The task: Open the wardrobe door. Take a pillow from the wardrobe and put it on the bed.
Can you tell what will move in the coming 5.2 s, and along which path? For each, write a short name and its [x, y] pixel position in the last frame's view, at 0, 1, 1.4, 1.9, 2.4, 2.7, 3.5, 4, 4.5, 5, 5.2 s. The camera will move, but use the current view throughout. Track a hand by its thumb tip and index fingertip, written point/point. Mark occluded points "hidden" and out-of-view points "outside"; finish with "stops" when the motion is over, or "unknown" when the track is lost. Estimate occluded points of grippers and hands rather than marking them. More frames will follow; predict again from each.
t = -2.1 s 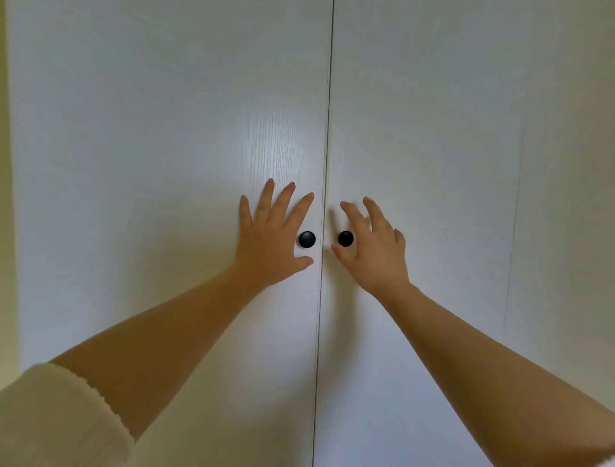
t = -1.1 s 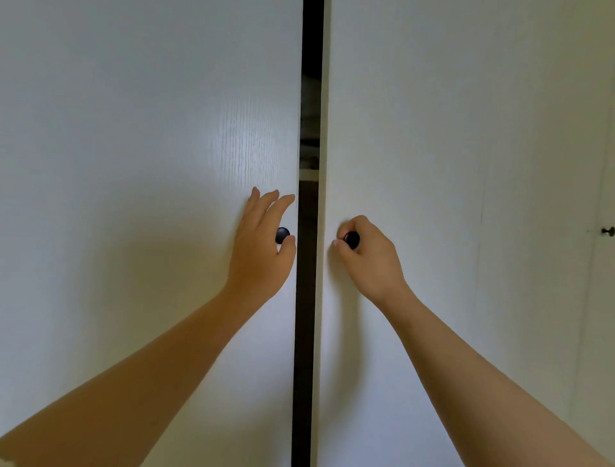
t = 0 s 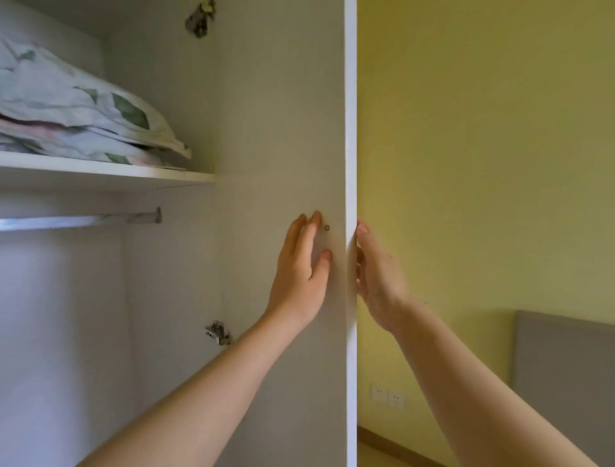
white wardrobe door with black knob: [286, 231] [309, 230] stops
left hand: [324, 246]/[316, 207] [298, 240]/[297, 206] [87, 236]/[101, 218] outside outside outside unknown
right hand: [352, 227]/[331, 212] [346, 235]/[342, 194] [170, 248]/[166, 222] [32, 271]/[10, 249] outside outside unknown

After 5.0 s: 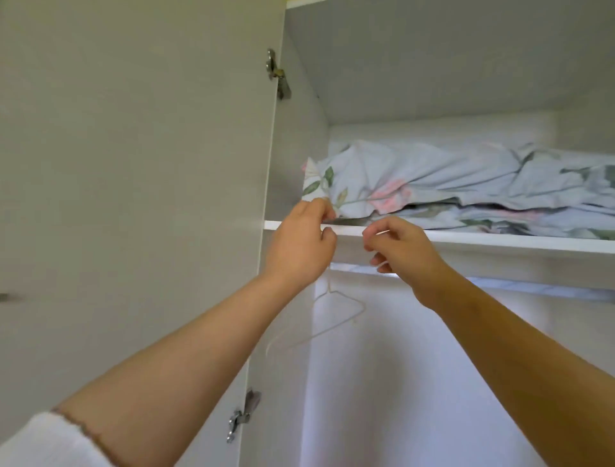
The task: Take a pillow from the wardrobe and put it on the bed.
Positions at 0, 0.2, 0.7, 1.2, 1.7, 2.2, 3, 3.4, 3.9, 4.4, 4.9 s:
white floral pillow: [466, 178] [466, 178] [466, 178] [437, 188] [441, 196] [445, 189] [467, 180] [480, 154] [470, 150] [468, 152] [475, 245]
left hand: [321, 224]/[329, 212] [376, 210]/[384, 197] [418, 166]/[425, 143] [425, 162]/[410, 158] [413, 225]/[401, 229] [411, 224]/[414, 232] [390, 181]/[398, 177] [437, 175]/[431, 111] [432, 160]/[449, 71] [415, 139]/[411, 129] [406, 164]/[405, 158]
right hand: [366, 238]/[363, 237] [425, 225]/[426, 227] [481, 188]/[481, 179] [472, 193]/[482, 178] [485, 177]/[500, 148] [468, 188]/[459, 191] [490, 204]/[484, 210] [465, 177]/[493, 110] [492, 161]/[499, 145] [501, 128]/[497, 127] [491, 167]/[498, 172]

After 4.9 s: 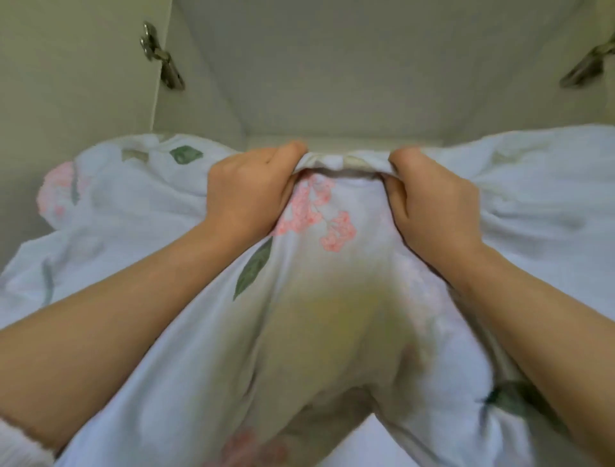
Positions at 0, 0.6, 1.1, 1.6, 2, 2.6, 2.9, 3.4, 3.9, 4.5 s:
white floral pillow: [332, 260] outside outside outside outside hidden hidden hidden hidden hidden
left hand: [295, 160]/[296, 154] [312, 430]/[313, 418] outside outside outside unknown
right hand: [384, 167]/[393, 174] [386, 455]/[395, 458] outside outside outside unknown

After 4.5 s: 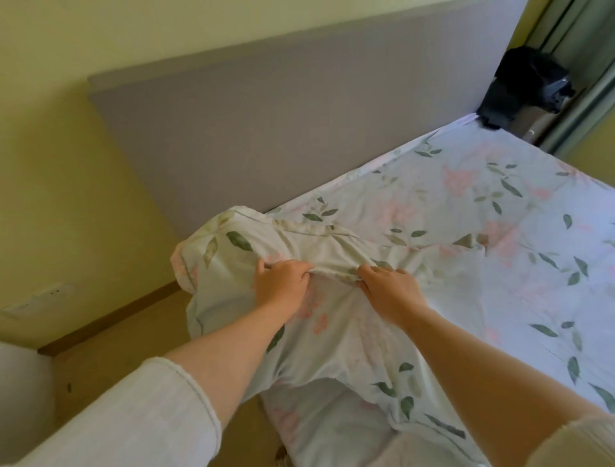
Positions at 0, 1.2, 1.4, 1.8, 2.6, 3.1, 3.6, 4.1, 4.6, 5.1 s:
white floral pillow: [336, 313] [313, 273] [313, 273] [317, 267] [314, 237] [314, 237] [313, 228] [308, 238] [297, 245] [313, 241]
left hand: [303, 264]/[313, 264] [297, 220]/[299, 223] [296, 219]/[296, 221] [309, 224]/[309, 225] [306, 190]/[306, 193] [287, 212]/[279, 196] [279, 201]/[278, 198] [254, 223]/[252, 219] [230, 230]/[235, 217] [253, 252]/[258, 247]
right hand: [355, 275]/[361, 278] [335, 237]/[340, 229] [328, 249]/[338, 247] [333, 266]/[351, 284] [345, 222]/[359, 227] [325, 247]/[348, 270] [320, 239]/[335, 247] [291, 267]/[302, 279] [267, 284]/[283, 299] [275, 274]/[292, 280]

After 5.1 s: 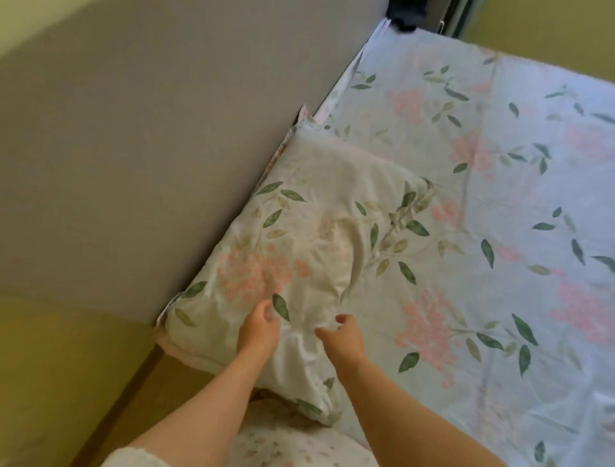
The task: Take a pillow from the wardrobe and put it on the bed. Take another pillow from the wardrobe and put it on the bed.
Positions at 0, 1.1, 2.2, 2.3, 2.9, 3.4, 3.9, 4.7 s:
left hand: [273, 311]/[270, 298] outside unknown
right hand: [318, 327]/[334, 317] outside/[449, 460] unknown

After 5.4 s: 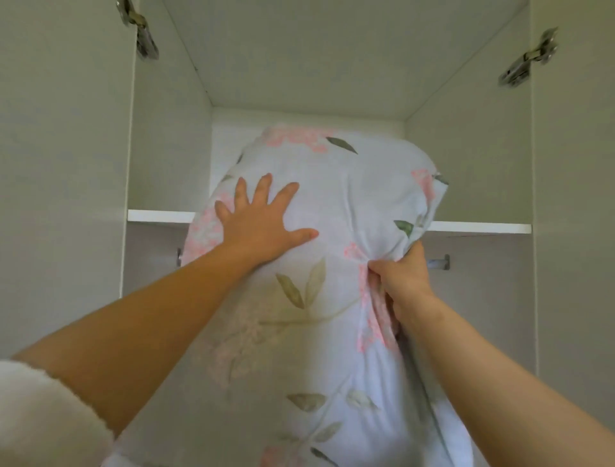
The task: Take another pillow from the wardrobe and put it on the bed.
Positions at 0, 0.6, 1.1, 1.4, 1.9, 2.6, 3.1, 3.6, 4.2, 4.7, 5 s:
white wardrobe door with black knob: [60, 183] [60, 183] [60, 183] [60, 183] [60, 183] [60, 183] [60, 183] [60, 183] [60, 183] [60, 183] outside
white floral pillow: [312, 294] [308, 273] [307, 275] [317, 273] [322, 420] outside outside outside outside outside outside
left hand: [315, 229]/[294, 180] [309, 195]/[269, 153] [303, 198]/[249, 167] [299, 224]/[262, 212] [294, 361]/[282, 353] outside outside outside outside unknown
right hand: [367, 263]/[390, 227] [344, 214]/[394, 195] [351, 211]/[399, 198] [368, 238]/[386, 233] [387, 381]/[412, 401] outside outside outside outside outside outside

